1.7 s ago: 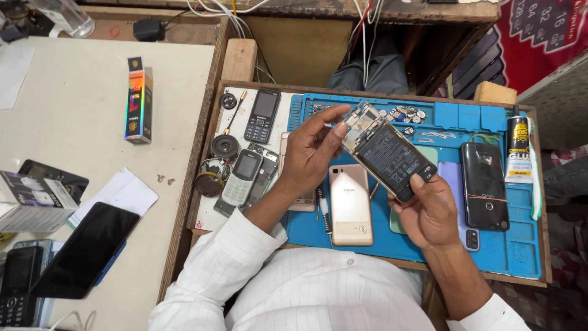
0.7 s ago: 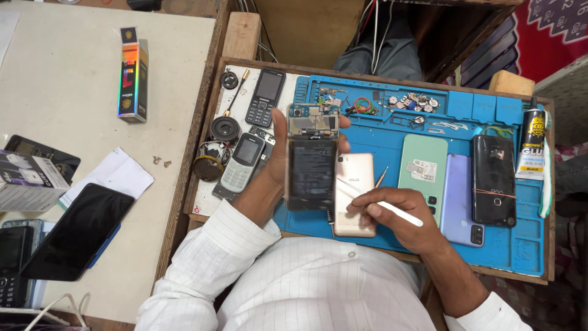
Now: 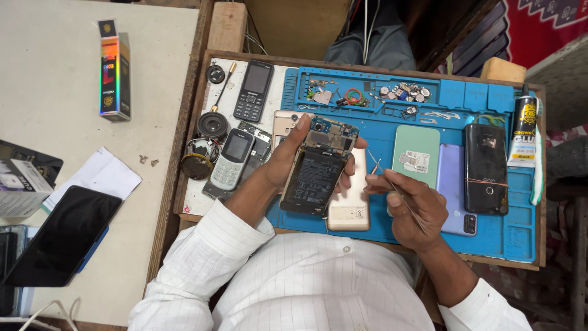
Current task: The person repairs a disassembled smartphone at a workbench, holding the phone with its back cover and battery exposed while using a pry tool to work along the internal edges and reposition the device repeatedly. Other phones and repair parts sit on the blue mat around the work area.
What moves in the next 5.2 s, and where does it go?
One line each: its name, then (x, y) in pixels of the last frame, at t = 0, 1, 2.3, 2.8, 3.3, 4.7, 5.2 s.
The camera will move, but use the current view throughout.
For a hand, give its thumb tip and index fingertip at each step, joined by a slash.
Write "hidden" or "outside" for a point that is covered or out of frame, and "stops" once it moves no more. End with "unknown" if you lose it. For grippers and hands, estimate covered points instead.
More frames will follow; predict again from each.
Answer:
opened smartphone with exposed battery: (319, 166) (311, 174) (307, 173) (315, 179) (312, 160) (329, 173) (326, 167)
thin metal pry tool: (399, 195) (394, 195) (390, 192) (399, 186) (395, 183) (403, 182) (397, 182)
left hand: (300, 115)/(360, 144) (297, 119)/(352, 153) (296, 114)/(346, 145) (313, 125)/(358, 151) (288, 106)/(348, 116) (332, 140)/(348, 137) (326, 131)/(342, 128)
right hand: (391, 195)/(387, 172) (383, 189)/(379, 172) (376, 185)/(367, 174) (386, 179)/(376, 168) (377, 182)/(373, 168) (394, 180)/(382, 160) (388, 182)/(376, 162)

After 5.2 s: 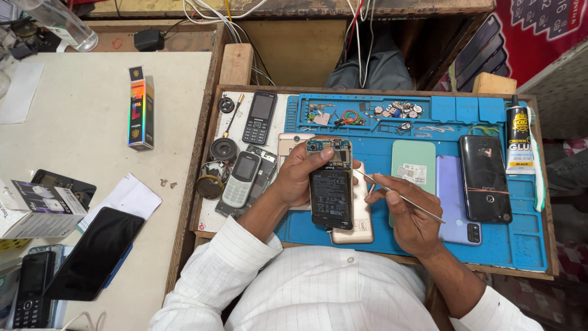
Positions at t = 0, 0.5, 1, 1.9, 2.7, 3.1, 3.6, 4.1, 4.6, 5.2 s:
opened smartphone with exposed battery: (331, 184) (328, 186) (324, 181) (314, 167) (322, 182) (329, 201) (328, 194) stops
thin metal pry tool: (400, 196) (398, 200) (395, 206) (389, 208) (392, 205) (400, 202) (405, 202) (400, 202) stops
left hand: (328, 150)/(343, 147) (326, 152)/(340, 149) (322, 146)/(335, 145) (305, 131)/(319, 127) (321, 146)/(336, 140) (339, 172)/(354, 168) (334, 161)/(350, 159) (333, 160)/(349, 156) stops
right hand: (390, 196)/(378, 178) (386, 199)/(375, 182) (381, 202)/(368, 189) (375, 204)/(360, 198) (378, 204)/(365, 190) (384, 199)/(374, 181) (391, 200)/(382, 181) (386, 200)/(376, 182) stops

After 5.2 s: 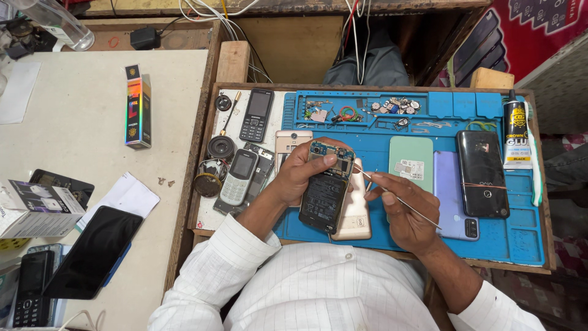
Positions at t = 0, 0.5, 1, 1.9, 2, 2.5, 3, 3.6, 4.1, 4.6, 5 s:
opened smartphone with exposed battery: (326, 188) (325, 186) (325, 186) (311, 168) (310, 168) (308, 164) (304, 158) (303, 155) (312, 166) (321, 180) (321, 183)
thin metal pry tool: (397, 197) (395, 198) (395, 197) (383, 208) (383, 208) (381, 209) (381, 209) (377, 213) (382, 206) (384, 203) (391, 201)
left hand: (331, 156)/(347, 151) (329, 154)/(344, 150) (329, 154)/(344, 149) (305, 131)/(317, 122) (304, 130)/(317, 120) (297, 128)/(313, 116) (290, 123)/(305, 112) (286, 119)/(303, 113) (303, 129)/(317, 120) (319, 140)/(334, 136) (322, 143)/(336, 142)
right hand: (385, 195)/(375, 178) (382, 197)/(372, 179) (382, 196)/(371, 179) (367, 205)/(354, 198) (366, 204)/(353, 199) (366, 207)/(352, 199) (365, 208)/(352, 202) (359, 211)/(348, 204) (367, 204)/(355, 192) (371, 203)/(360, 185) (376, 201)/(366, 183)

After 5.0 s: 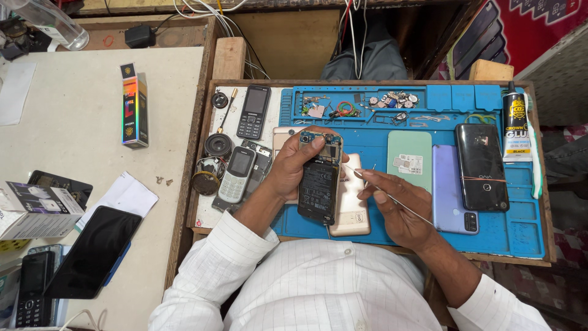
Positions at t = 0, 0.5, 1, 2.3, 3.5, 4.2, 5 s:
opened smartphone with exposed battery: (320, 178) (321, 180) (323, 186) (323, 185) (323, 181) (312, 170) (299, 146)
thin metal pry tool: (390, 196) (390, 195) (392, 195) (395, 196) (392, 196) (378, 199) (363, 219)
left hand: (319, 139)/(334, 137) (321, 142)/(336, 140) (326, 149)/(339, 147) (326, 150)/(340, 150) (325, 147)/(339, 145) (305, 128)/(320, 125) (274, 111)/(287, 91)
right hand: (375, 196)/(364, 178) (377, 196)/(367, 176) (378, 195)/(368, 176) (378, 195)/(370, 175) (377, 193)/(367, 175) (364, 198)/(351, 185) (346, 219)/(335, 212)

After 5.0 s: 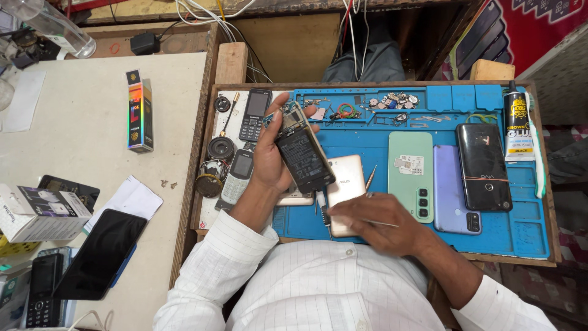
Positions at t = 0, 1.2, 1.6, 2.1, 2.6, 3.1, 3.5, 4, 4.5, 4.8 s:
opened smartphone with exposed battery: (300, 148) (343, 156) (337, 150) (344, 151) (344, 155) (351, 158) (344, 148) (327, 138) (321, 138) (320, 138)
thin metal pry tool: (365, 220) (395, 190) (396, 191) (422, 209) (392, 195) (397, 183) (395, 177) (394, 183) (403, 192) (402, 195)
left hand: (276, 114)/(288, 94) (332, 151)/(310, 103) (341, 160)/(308, 104) (347, 164)/(310, 105) (355, 175)/(320, 109) (355, 174)/(325, 106) (344, 155)/(313, 99) (316, 137)/(298, 98) (308, 133)/(296, 100) (306, 133)/(297, 100)
right hand: (348, 220)/(337, 213) (370, 190)/(376, 171) (381, 192)/(379, 172) (403, 203)/(382, 180) (368, 190)/(358, 172) (378, 180)/(367, 168) (379, 174)/(368, 163) (374, 177)/(365, 167) (380, 183)/(372, 175) (379, 186)/(371, 175)

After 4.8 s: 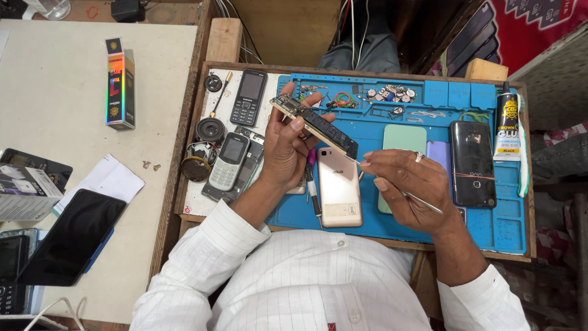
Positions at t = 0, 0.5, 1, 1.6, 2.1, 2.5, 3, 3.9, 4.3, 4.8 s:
opened smartphone with exposed battery: (314, 126) (313, 124) (308, 123) (312, 125) (314, 129) (318, 133) (316, 133) (323, 142) stops
thin metal pry tool: (396, 188) (395, 190) (377, 192) (381, 170) (372, 170) (371, 169) (373, 168) (353, 184) (355, 184) (360, 177)
left hand: (301, 119)/(293, 85) (295, 114)/(291, 86) (277, 104)/(301, 88) (282, 107)/(299, 91) (291, 115)/(301, 95) (293, 117)/(305, 95) (289, 116)/(307, 95) (297, 118)/(324, 97) (297, 117)/(319, 93) (300, 118)/(322, 99)
right hand: (373, 178)/(366, 166) (372, 181)/(366, 172) (358, 187)/(353, 173) (357, 167)/(363, 159) (346, 166)/(354, 160) (347, 168)/(358, 163) (349, 168)/(359, 162) (321, 192)/(334, 179) (327, 189)/(337, 178) (336, 174)/(342, 168)

